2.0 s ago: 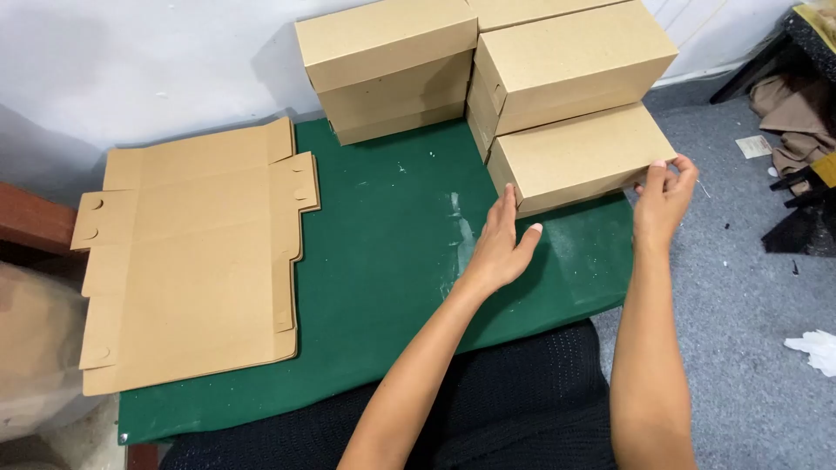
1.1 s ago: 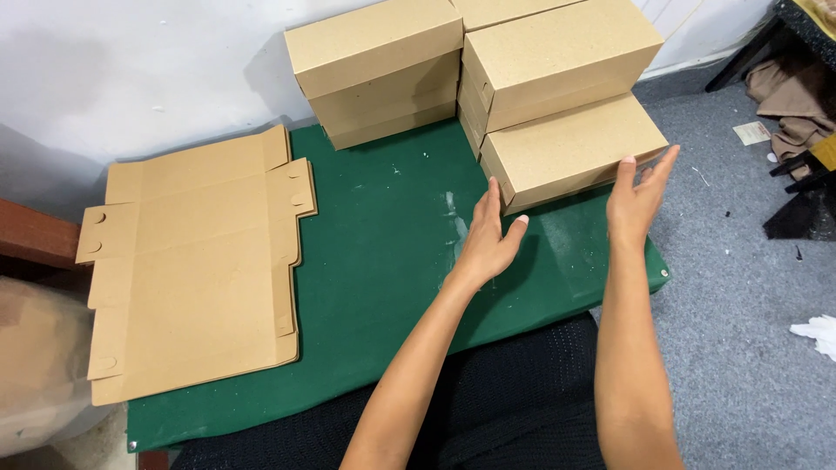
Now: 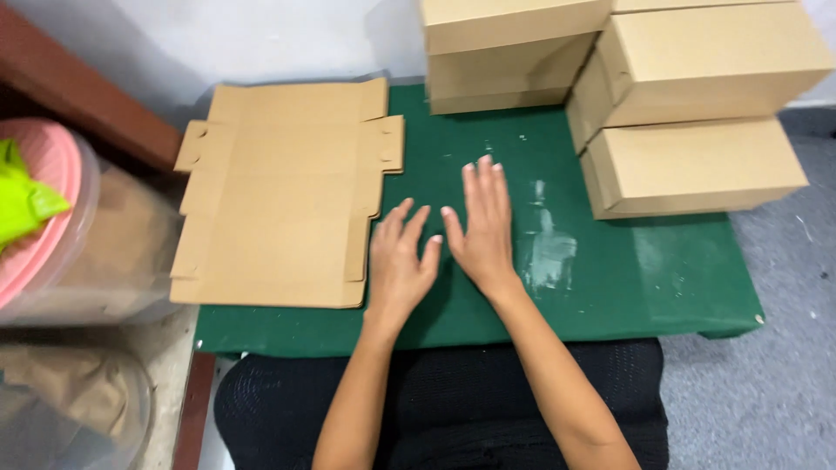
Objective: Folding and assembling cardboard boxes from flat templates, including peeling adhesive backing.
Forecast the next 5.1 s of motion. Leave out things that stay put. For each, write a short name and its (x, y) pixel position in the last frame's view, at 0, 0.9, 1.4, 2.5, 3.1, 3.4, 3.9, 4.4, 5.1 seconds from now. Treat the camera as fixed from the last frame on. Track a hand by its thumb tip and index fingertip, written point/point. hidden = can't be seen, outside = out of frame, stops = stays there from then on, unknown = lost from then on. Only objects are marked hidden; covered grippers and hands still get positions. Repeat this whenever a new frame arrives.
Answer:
flat cardboard box template: (287, 191) (286, 190) (319, 196) (420, 230) (419, 234) (419, 234) (421, 236) (433, 234) (456, 227)
left hand: (436, 241)/(427, 209) (314, 233)/(322, 239) (331, 261)/(335, 265) (463, 271)/(460, 268) (456, 126)/(447, 81) (468, 115)/(449, 72) (412, 146)/(400, 109) (326, 205)/(309, 182) (391, 236)/(388, 219)
right hand: (445, 210)/(467, 168) (372, 238)/(371, 212) (368, 252)/(369, 243) (504, 227)/(507, 209) (520, 123)/(550, 72) (515, 109)/(537, 61) (509, 145)/(532, 106) (520, 208)/(539, 187) (463, 379)/(463, 321)

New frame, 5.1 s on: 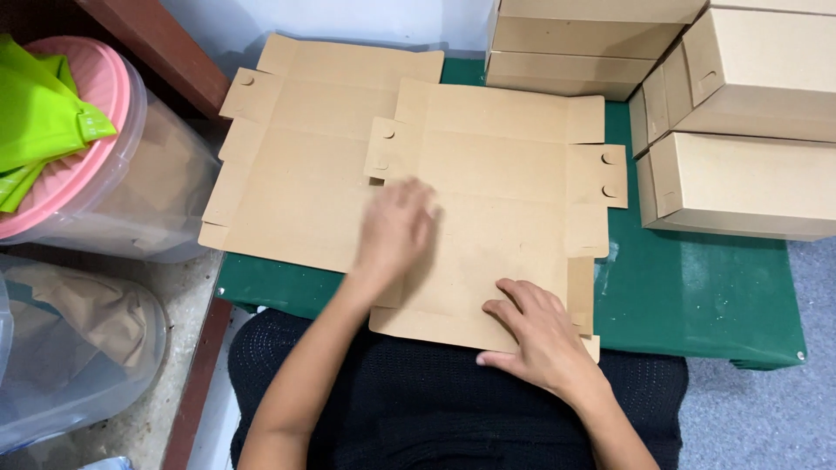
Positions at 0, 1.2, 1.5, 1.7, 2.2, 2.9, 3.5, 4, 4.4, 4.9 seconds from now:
flat cardboard box template: (490, 213) (498, 196) stops
left hand: (428, 210)/(428, 193) (426, 284)/(419, 278) (452, 293)/(469, 264) (491, 289)/(485, 252) (502, 296)/(485, 252) (493, 289)/(486, 251) (495, 289)/(487, 249) (478, 286)/(455, 239) (478, 286)/(456, 239) (483, 310)/(469, 247)
right hand: (481, 364)/(488, 308) (562, 310)/(578, 295) (530, 299)/(544, 264) (498, 277)/(510, 244) (520, 284)/(533, 252) (499, 284)/(516, 252) (504, 279)/(520, 247) (533, 274)/(551, 241) (504, 316)/(503, 288) (508, 311)/(509, 295)

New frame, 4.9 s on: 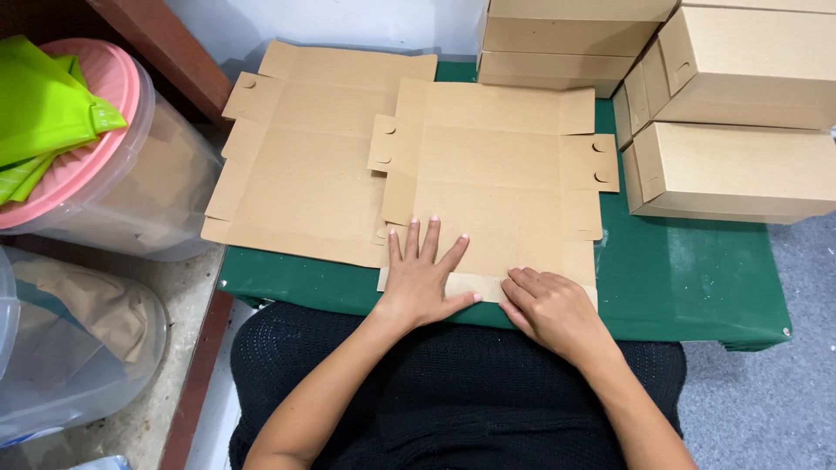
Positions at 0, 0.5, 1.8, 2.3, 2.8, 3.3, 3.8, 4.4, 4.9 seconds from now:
flat cardboard box template: (491, 191) (490, 188) (489, 163) (491, 167) (492, 168) (495, 172) (490, 177) (489, 178) (490, 197)
left hand: (479, 297)/(463, 238) (438, 290)/(457, 238) (431, 187)/(431, 158) (497, 217)/(495, 187) (496, 219)/(490, 187) (494, 225)/(475, 186) (492, 221)/(488, 186) (492, 220)/(488, 186) (493, 224)/(477, 187)
right hand: (503, 297)/(503, 282) (524, 281)/(510, 258) (519, 194)/(526, 176) (502, 203)/(506, 178) (518, 206)/(530, 176) (505, 217)/(526, 189) (507, 142)/(501, 109) (514, 128)/(505, 104) (500, 186)/(496, 176)

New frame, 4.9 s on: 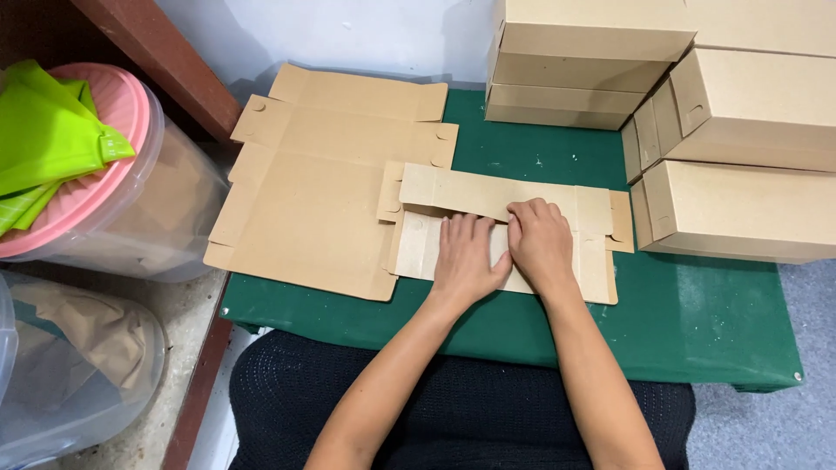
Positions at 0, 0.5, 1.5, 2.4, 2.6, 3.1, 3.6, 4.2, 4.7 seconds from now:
left hand: (506, 258)/(491, 220) (495, 240)/(495, 224) (494, 212)/(491, 183) (492, 210)/(486, 184) (490, 212)/(460, 183) (472, 207)/(452, 181) (501, 218)/(489, 189) (502, 218)/(490, 189) (503, 217)/(498, 192)
right hand: (514, 220)/(510, 210) (511, 218)/(510, 211) (539, 206)/(562, 186) (502, 207)/(507, 184) (503, 207)/(508, 184) (506, 206)/(508, 184) (516, 205)/(527, 185) (535, 232)/(558, 210) (524, 211)/(550, 186)

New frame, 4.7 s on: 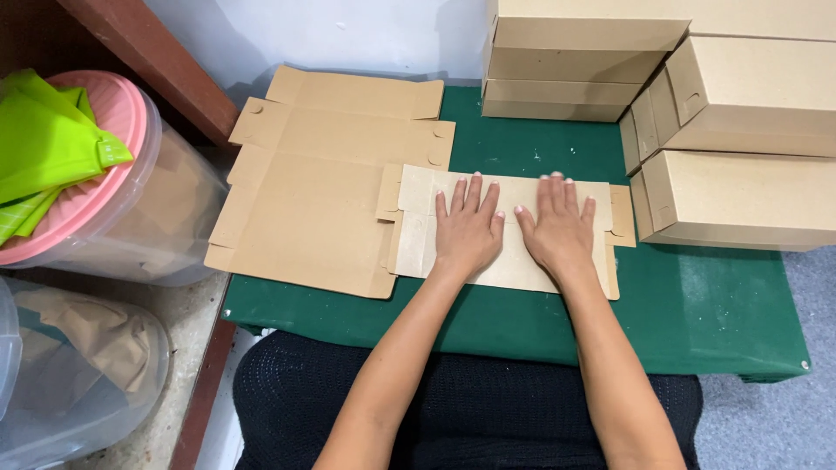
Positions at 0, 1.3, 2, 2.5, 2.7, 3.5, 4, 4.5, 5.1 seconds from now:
left hand: (498, 213)/(493, 188) (499, 214)/(495, 187) (498, 213)/(494, 187) (496, 213)/(493, 187) (494, 212)/(496, 189) (522, 224)/(521, 199) (522, 221)/(519, 196) stops
right hand: (519, 206)/(545, 181) (539, 209)/(557, 185) (532, 204)/(545, 180) (504, 259)/(520, 224) (504, 264)/(514, 231) (535, 245)/(556, 220) (540, 210)/(558, 194) (541, 205)/(561, 184) (528, 242)/(551, 214)

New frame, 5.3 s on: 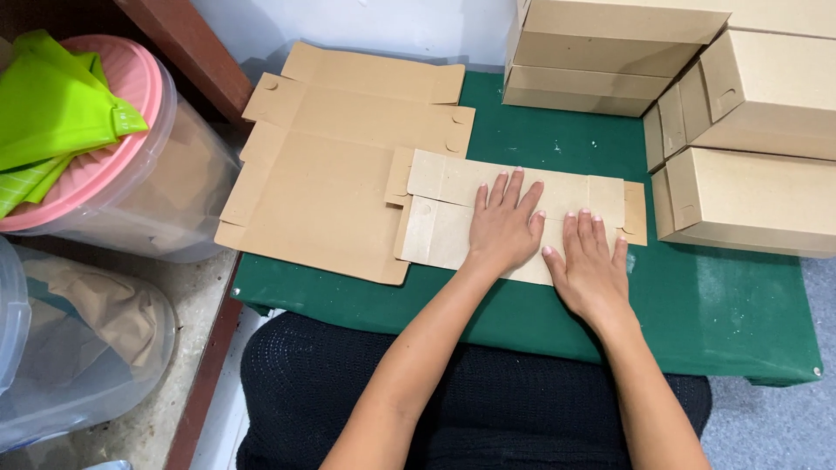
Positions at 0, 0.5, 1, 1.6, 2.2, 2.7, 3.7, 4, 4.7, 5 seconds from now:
left hand: (539, 214)/(538, 186) (539, 210)/(534, 183) (536, 210)/(534, 185) (534, 209)/(533, 182) (535, 208)/(534, 184) (521, 185)/(516, 152) (460, 249)/(444, 215) (461, 256)/(442, 220) (466, 185)/(451, 155) (495, 172)/(496, 142)
right hand: (547, 245)/(572, 217) (553, 201)/(577, 181) (548, 225)/(574, 199) (547, 220)/(572, 195) (557, 199)/(576, 178) (510, 209)/(513, 175) (498, 202)/(513, 177) (496, 202)/(511, 177) (495, 205)/(510, 180) (509, 204)/(519, 197)

